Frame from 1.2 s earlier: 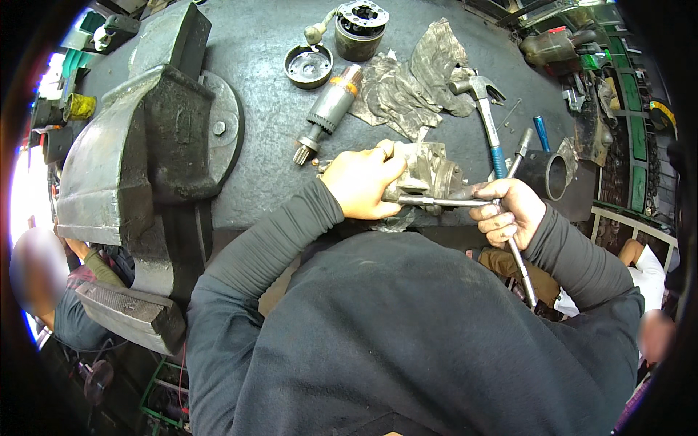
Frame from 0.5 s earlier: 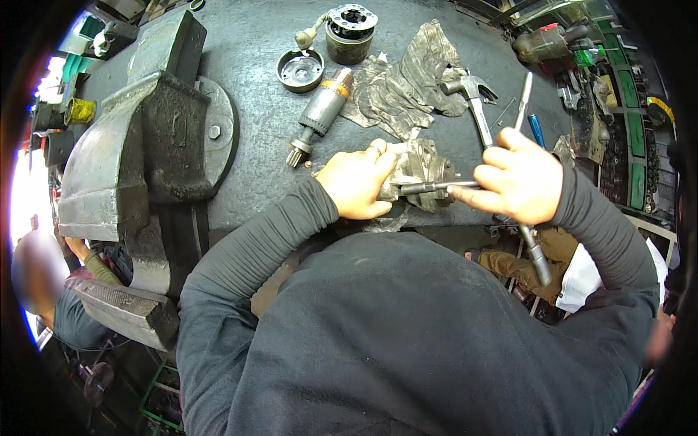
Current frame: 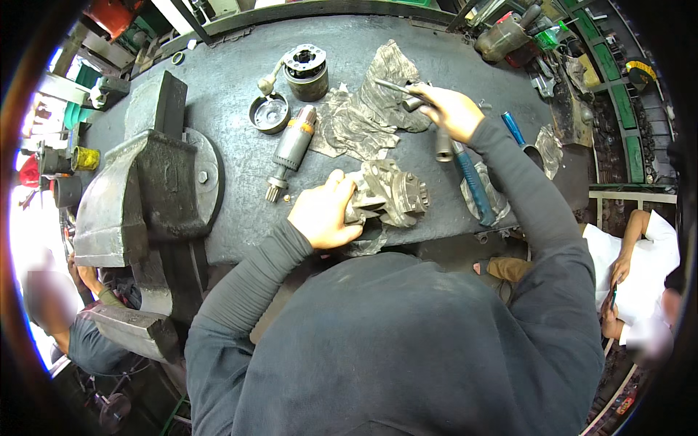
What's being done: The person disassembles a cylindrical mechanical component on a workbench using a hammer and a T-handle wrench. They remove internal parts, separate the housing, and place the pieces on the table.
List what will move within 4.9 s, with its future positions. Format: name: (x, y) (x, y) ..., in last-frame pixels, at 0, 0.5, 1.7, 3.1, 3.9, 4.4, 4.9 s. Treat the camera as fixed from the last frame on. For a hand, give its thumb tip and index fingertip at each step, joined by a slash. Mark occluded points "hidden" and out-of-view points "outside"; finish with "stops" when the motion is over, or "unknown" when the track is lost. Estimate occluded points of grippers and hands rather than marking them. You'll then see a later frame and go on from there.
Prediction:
three-way metal socket wrench: (434, 104) (472, 194) (465, 119) (386, 85) stops
cast metal starter motor housing: (390, 193) (385, 192) (387, 196) (383, 193) (378, 194) stops
right hand: (422, 107)/(413, 90) (448, 196)/(433, 196) (459, 128)/(440, 115) (367, 220)/(371, 206) (370, 218)/(369, 201) (369, 221)/(365, 196) (368, 221)/(363, 199)

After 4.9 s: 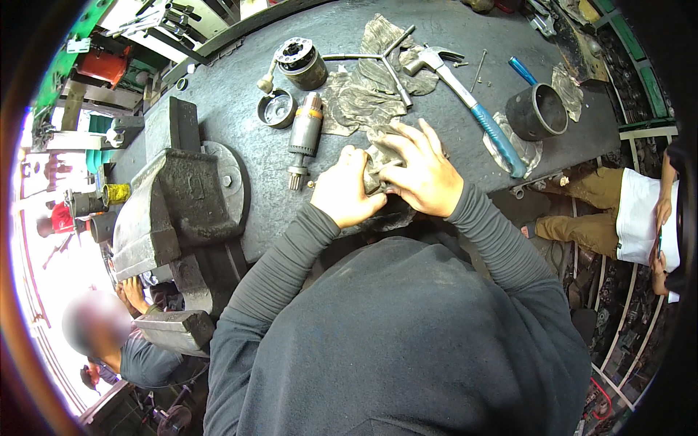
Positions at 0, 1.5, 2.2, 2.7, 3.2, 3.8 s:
cast metal starter motor housing: (393, 161) (400, 154) (383, 144) (382, 147) (388, 143) (388, 150)
cylindrical metal solenoid: (342, 183) (351, 180) (340, 165) (321, 189) (310, 200) (274, 203)
left hand: (381, 195)/(364, 159) (376, 191)/(360, 158) (385, 181)/(354, 116) (355, 198)/(319, 131) (314, 186)/(279, 140) (243, 166)/(238, 147)
right hand: (391, 190)/(381, 169) (429, 170)/(422, 121) (394, 174)/(369, 116) (398, 168)/(371, 115) (402, 158)/(383, 102) (377, 179)/(355, 139)

